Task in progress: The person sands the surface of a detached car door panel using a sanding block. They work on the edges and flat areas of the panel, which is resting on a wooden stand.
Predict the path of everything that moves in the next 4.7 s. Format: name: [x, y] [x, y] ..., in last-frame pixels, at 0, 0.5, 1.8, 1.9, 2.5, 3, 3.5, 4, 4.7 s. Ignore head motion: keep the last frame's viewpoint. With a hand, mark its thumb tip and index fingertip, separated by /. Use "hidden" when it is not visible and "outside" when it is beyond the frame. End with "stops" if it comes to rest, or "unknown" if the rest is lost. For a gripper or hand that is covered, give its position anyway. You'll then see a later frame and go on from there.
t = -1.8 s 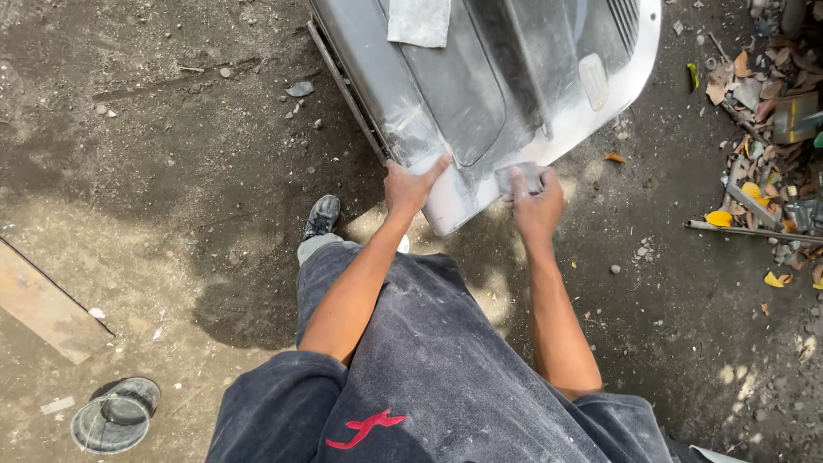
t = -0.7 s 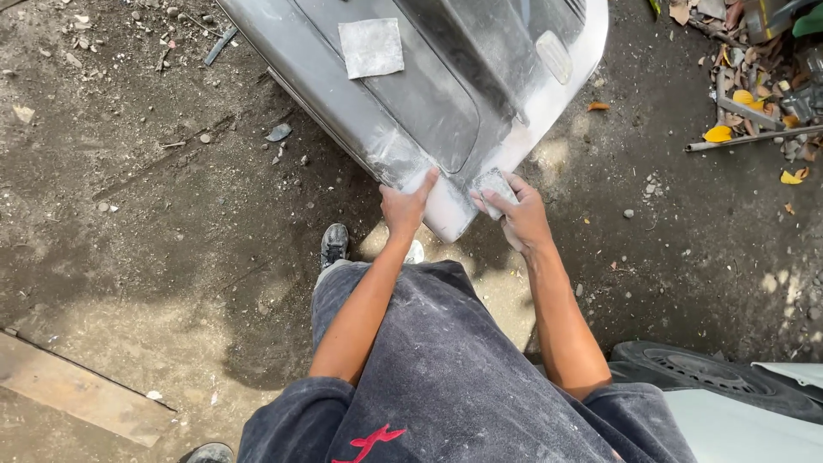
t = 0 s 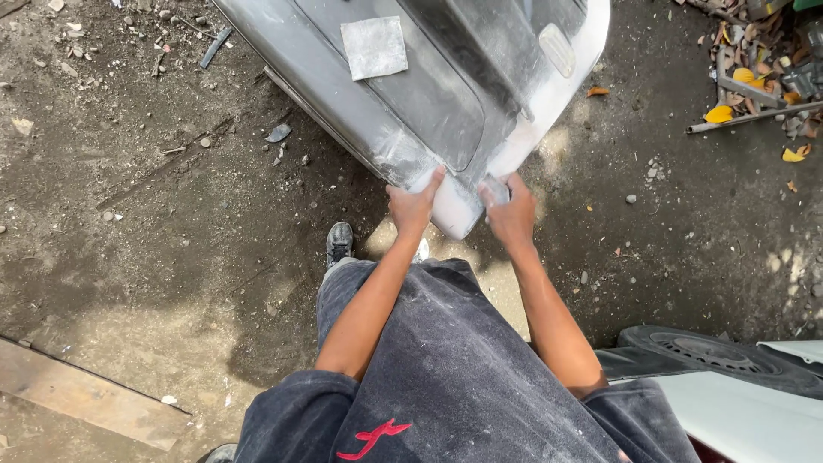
small folded grey sandpaper: [495, 192] [510, 199] [501, 193] [504, 173] [493, 189] [492, 194] [493, 194] [530, 155] [533, 167]
left hand: [444, 173]/[386, 188] [444, 172]/[386, 187] [445, 171]/[396, 182] [443, 171]/[390, 184] [443, 172]/[386, 186] [441, 173]/[388, 183] [441, 172]/[391, 182] [441, 174]/[398, 175] [439, 174]/[406, 175]
right hand: [483, 190]/[493, 190] [496, 198]/[500, 189] [487, 190]/[494, 184] [486, 183]/[493, 177] [481, 186]/[493, 179] [483, 183]/[493, 180] [481, 189]/[493, 188] [512, 151]/[522, 157] [523, 153]/[529, 158]

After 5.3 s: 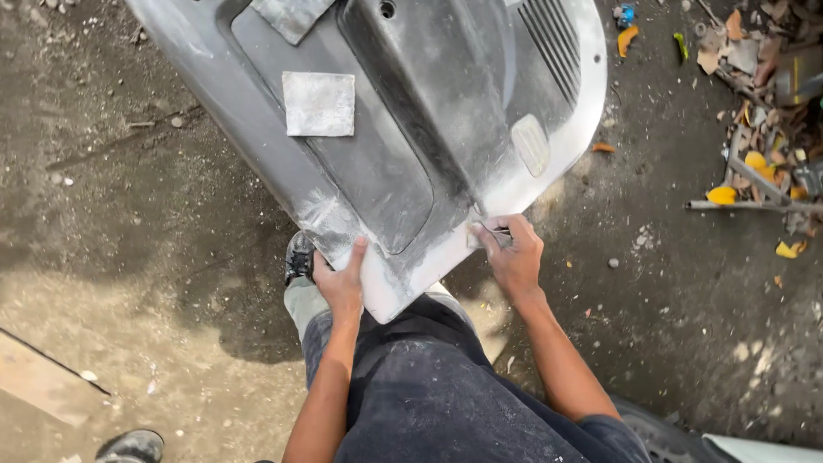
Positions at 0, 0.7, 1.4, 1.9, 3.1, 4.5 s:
small folded grey sandpaper: [487, 233] [492, 219] [494, 206] [493, 224] [481, 185] [484, 183]
right hand: [470, 215]/[484, 214] [476, 209]/[487, 209] [469, 200]/[487, 203] [483, 203]/[500, 214] [487, 191]/[508, 204] [489, 194]/[506, 201]

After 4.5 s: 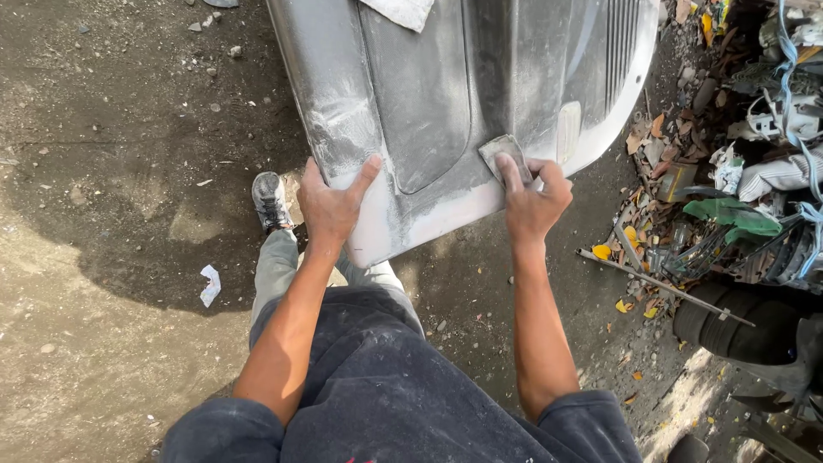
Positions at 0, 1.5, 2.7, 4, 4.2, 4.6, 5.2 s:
small folded grey sandpaper: [505, 158] [501, 198] [532, 226] [480, 227] [514, 208] [470, 234] [474, 232]
left hand: [377, 165]/[345, 159] [379, 164]/[346, 161] [378, 166]/[343, 157] [385, 201]/[346, 170] stops
right hand: [507, 171]/[518, 184] [495, 195]/[504, 205] [520, 225]/[519, 222] [476, 210]/[482, 214] [491, 198]/[493, 206] [476, 210]/[481, 213] [471, 210]/[477, 212]

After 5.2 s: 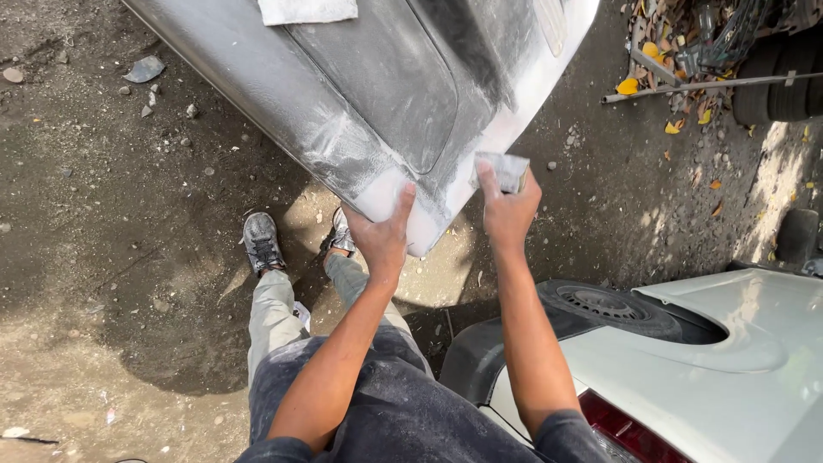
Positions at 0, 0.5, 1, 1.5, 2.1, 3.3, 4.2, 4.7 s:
small folded grey sandpaper: [503, 171] [507, 148] [517, 114] [500, 173] [516, 152] [517, 123] [528, 112] [542, 133]
right hand: [489, 153]/[495, 151] [490, 143]/[500, 149] [494, 126]/[502, 130] [494, 139]/[504, 136] [496, 139]/[502, 141] [501, 122]/[504, 128] [504, 111]/[524, 113] [516, 129]/[533, 122]

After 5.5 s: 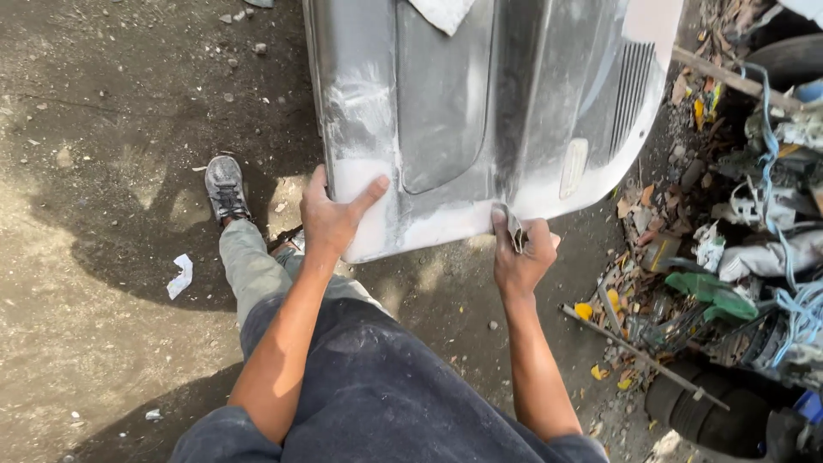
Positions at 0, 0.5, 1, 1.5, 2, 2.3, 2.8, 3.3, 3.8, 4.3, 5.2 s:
small folded grey sandpaper: [512, 226] [538, 177] [609, 148] [589, 122] stops
whitish square sandpaper sheet: [441, 8] [441, 8] outside [467, 116] [440, 229] [455, 243] [456, 284] [451, 281] [439, 293] [437, 286] [430, 294]
left hand: [385, 183]/[354, 171] [385, 189]/[348, 174] [448, 59]/[449, 3] [445, 85]/[439, 93] [427, 207]/[433, 194] [438, 264]/[484, 226] [439, 312]/[468, 254] [438, 301]/[451, 265] [436, 288]/[440, 263] [432, 279]/[431, 264] [436, 285]/[450, 259]
right hand: [494, 208]/[509, 203] [523, 165]/[530, 180] [612, 144]/[606, 144] [518, 210]/[529, 202] [440, 254]/[442, 236] [438, 274]/[439, 257] [451, 293]/[450, 278] [447, 285]/[449, 270] [427, 291]/[429, 282] [432, 301]/[437, 285] [438, 304]/[442, 287]

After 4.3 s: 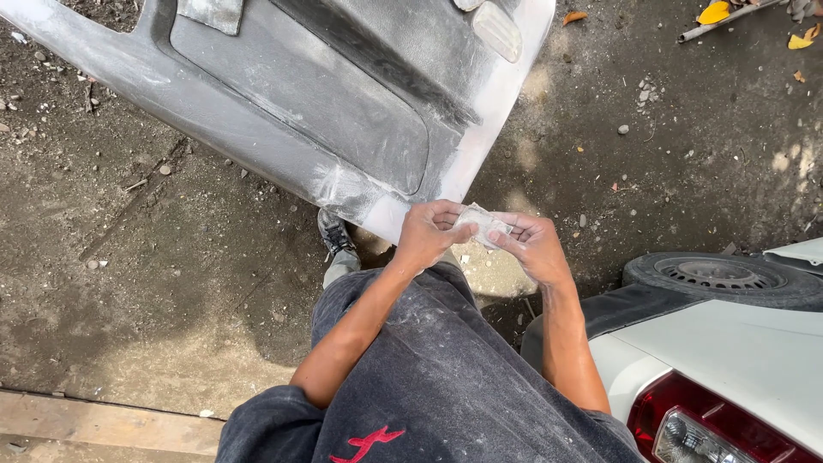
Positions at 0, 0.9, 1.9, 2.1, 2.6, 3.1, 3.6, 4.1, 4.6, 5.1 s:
whitish square sandpaper sheet: [482, 228] [481, 239] [491, 225] [494, 220] [500, 192] [499, 155] [490, 147] [466, 131] [458, 126] [489, 150]
left hand: [475, 228]/[469, 215] [479, 230]/[474, 203] [490, 230]/[485, 208] [492, 222]/[476, 204] [495, 196]/[483, 188] [389, 210]/[343, 222] [384, 212]/[343, 219] stops
right hand: [491, 235]/[489, 218] [497, 233]/[492, 217] [486, 213]/[486, 204] [487, 211]/[483, 198] [491, 203]/[492, 193] [486, 159]/[484, 144] [478, 149]/[477, 137] [462, 131]/[460, 121] [453, 127]/[450, 117] [483, 146]/[483, 132]

